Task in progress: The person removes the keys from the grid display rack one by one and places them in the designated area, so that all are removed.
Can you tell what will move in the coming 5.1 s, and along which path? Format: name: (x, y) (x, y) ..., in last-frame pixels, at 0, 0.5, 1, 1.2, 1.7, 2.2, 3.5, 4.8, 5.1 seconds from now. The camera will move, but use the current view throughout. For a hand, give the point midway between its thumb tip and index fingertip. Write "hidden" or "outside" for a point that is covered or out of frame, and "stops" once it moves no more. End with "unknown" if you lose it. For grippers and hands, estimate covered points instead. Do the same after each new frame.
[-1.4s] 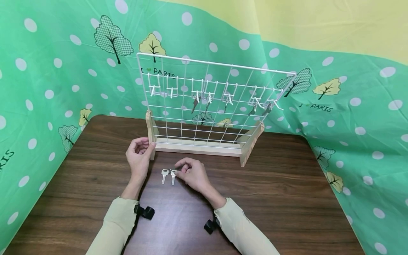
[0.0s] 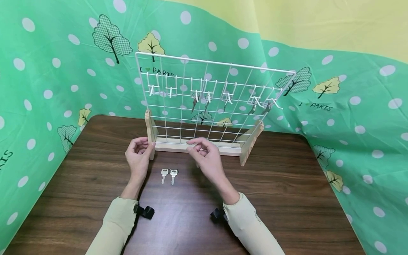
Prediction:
silver key with ring: (194, 104) (194, 104) (194, 104) (194, 104) (194, 104) (196, 107) (195, 114) (196, 125) (194, 135)
right hand: (193, 146) (195, 130) (197, 118) (196, 115) (197, 111) (203, 110) (204, 113) (203, 122) (201, 132)

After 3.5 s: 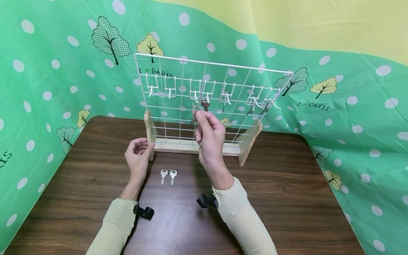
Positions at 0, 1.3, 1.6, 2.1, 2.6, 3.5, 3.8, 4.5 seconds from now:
silver key with ring: (194, 115) (195, 125) (194, 135) (194, 144) (193, 153) (187, 165) (185, 168) (184, 173)
right hand: (202, 114) (202, 122) (200, 132) (200, 142) (199, 150) (193, 164) (190, 167) (190, 172)

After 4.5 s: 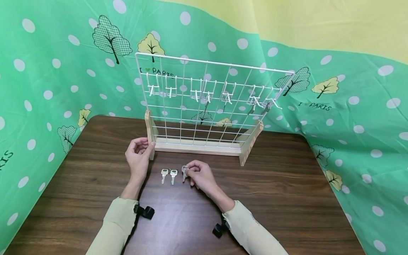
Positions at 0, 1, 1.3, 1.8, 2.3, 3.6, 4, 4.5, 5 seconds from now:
right hand: (190, 172) (190, 172) (191, 173) (189, 174) (190, 174) (188, 175) (188, 174) (193, 163) (199, 154)

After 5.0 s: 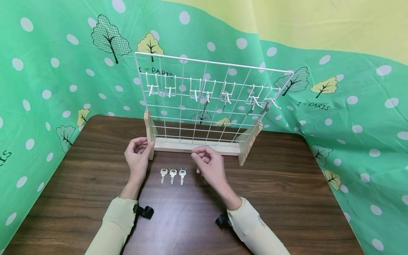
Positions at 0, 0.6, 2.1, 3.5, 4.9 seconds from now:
silver key with ring: (205, 107) (205, 107) (205, 108) (204, 115) (210, 126)
right hand: (198, 154) (205, 134) (212, 109) (212, 107) (218, 119)

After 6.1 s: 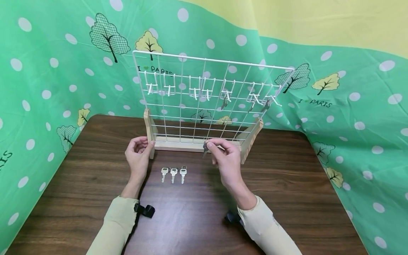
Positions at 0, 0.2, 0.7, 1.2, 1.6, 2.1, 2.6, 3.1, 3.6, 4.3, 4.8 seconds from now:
silver key with ring: (206, 148) (203, 153) (198, 165) (195, 169) (192, 173) stops
right hand: (213, 144) (209, 149) (204, 160) (202, 165) (201, 169) stops

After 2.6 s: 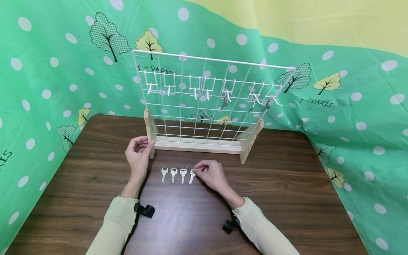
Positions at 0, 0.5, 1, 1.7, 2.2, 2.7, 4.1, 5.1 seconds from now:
right hand: (200, 171) (201, 171) (200, 175) (201, 173) (201, 172) (203, 166) (223, 140) (233, 111)

